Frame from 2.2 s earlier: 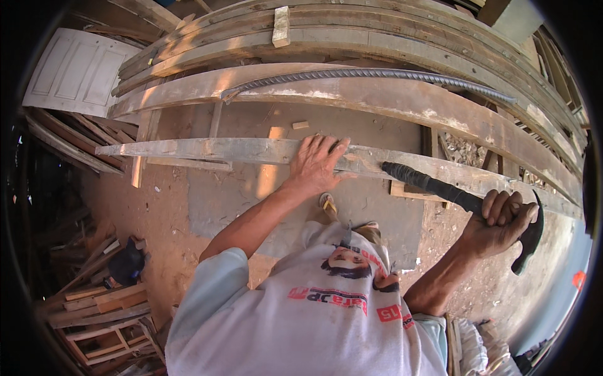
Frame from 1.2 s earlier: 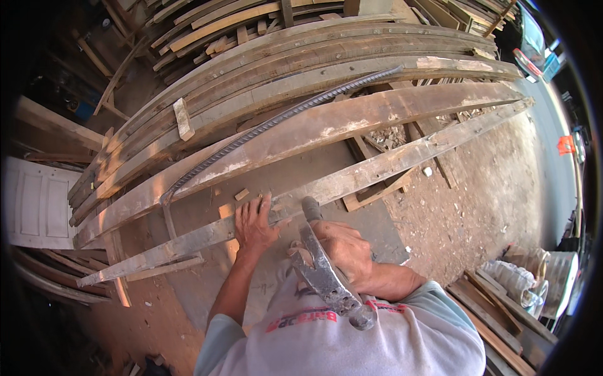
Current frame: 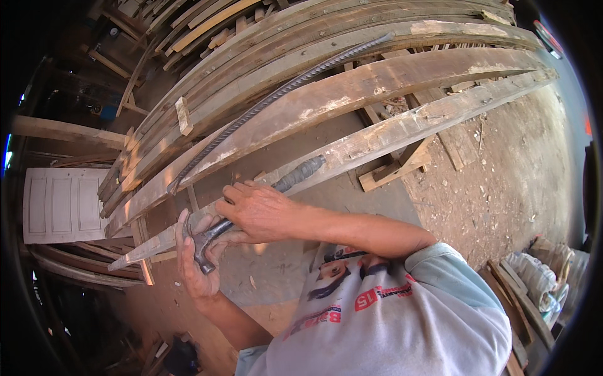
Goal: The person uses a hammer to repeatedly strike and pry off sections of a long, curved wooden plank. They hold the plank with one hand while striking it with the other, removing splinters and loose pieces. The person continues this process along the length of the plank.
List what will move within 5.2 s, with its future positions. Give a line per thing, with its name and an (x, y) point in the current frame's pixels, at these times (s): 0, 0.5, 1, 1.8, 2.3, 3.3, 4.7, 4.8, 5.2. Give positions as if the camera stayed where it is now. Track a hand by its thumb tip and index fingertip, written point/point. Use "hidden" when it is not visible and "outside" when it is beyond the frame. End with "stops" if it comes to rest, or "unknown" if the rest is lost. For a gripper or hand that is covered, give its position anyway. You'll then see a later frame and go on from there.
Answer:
claw hammer with black wrapped handle: (247, 207) (277, 196) (284, 197) (286, 195) (295, 192) (351, 93) (347, 136) (356, 131) (357, 121)
left hand: (185, 238)/(185, 212) (224, 217)/(226, 202) (219, 210)/(222, 196) (212, 215)/(217, 192) (215, 220)/(215, 181) (383, 80)/(355, 32) (283, 119)/(277, 117) (290, 113)/(280, 108) (286, 97)/(286, 94)
right hand: (230, 229)/(231, 208) (274, 208)/(280, 190) (403, 133)/(410, 133) (400, 131)/(407, 132) (422, 135)/(423, 141) (375, 151)/(380, 152) (451, 94)/(454, 97) stops

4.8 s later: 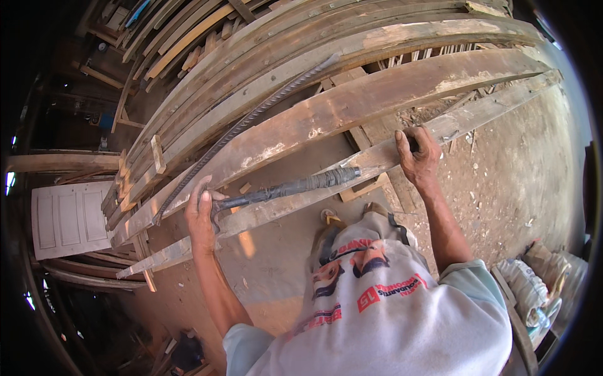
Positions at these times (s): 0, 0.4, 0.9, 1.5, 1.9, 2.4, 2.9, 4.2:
claw hammer with black wrapped handle: (278, 192) (276, 184) (267, 191) (296, 184) (274, 214) (307, 219) (281, 238) (262, 207)
left hand: (207, 192)/(208, 178) (203, 177)/(211, 163) (202, 186)/(207, 167) (230, 180)/(235, 173) (210, 254)/(199, 178) (295, 275)/(279, 166) (274, 242)/(270, 182) (192, 221)/(198, 208)

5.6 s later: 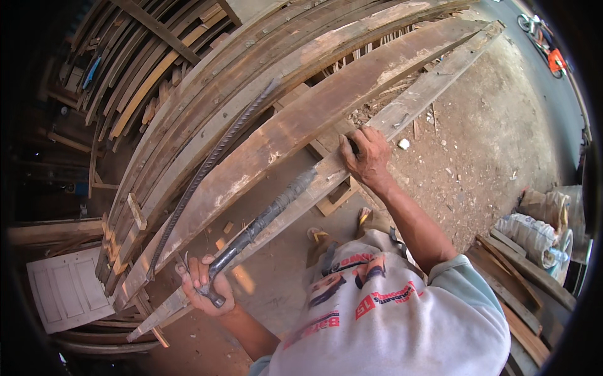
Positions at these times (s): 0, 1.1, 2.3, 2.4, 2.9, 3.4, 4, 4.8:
claw hammer with black wrapped handle: (253, 230) (231, 202) (326, 173) (323, 171) (330, 179) (332, 175) (356, 189) (369, 175)
left hand: (185, 277)/(181, 271) (154, 185)/(166, 159) (247, 195)/(248, 182) (245, 188)/(248, 176) (255, 195)/(258, 186) (254, 197)/(259, 188) (345, 176)/(321, 151) (320, 211)/(312, 189)
right hand: (343, 140)/(350, 139) (340, 140)/(348, 139) (347, 174)/(340, 152) (347, 172)/(342, 151) (357, 169)/(351, 148) (358, 171)/(352, 148) (382, 165)/(379, 134) (408, 83)/(408, 75)

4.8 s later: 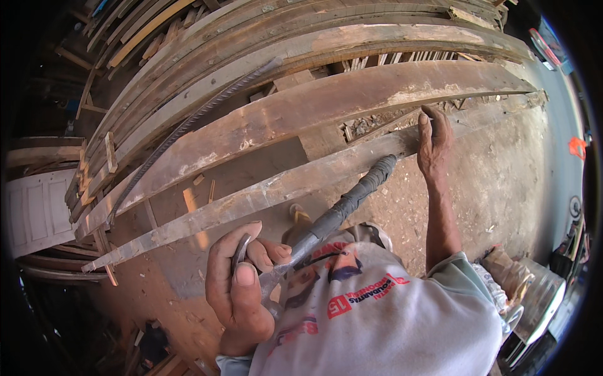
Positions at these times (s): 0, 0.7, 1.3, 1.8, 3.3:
claw hammer with black wrapped handle: (314, 237) (321, 206) (323, 220) (334, 174) (427, 125)
left hand: (241, 268)/(251, 225) (248, 223)/(254, 223) (238, 258)/(241, 238) (178, 136)/(252, 104) outside/(422, 21)
right hand: (420, 118)/(425, 108) (413, 124)/(417, 117) (409, 126)/(414, 121) (408, 126)/(413, 123) (401, 128)/(408, 128)

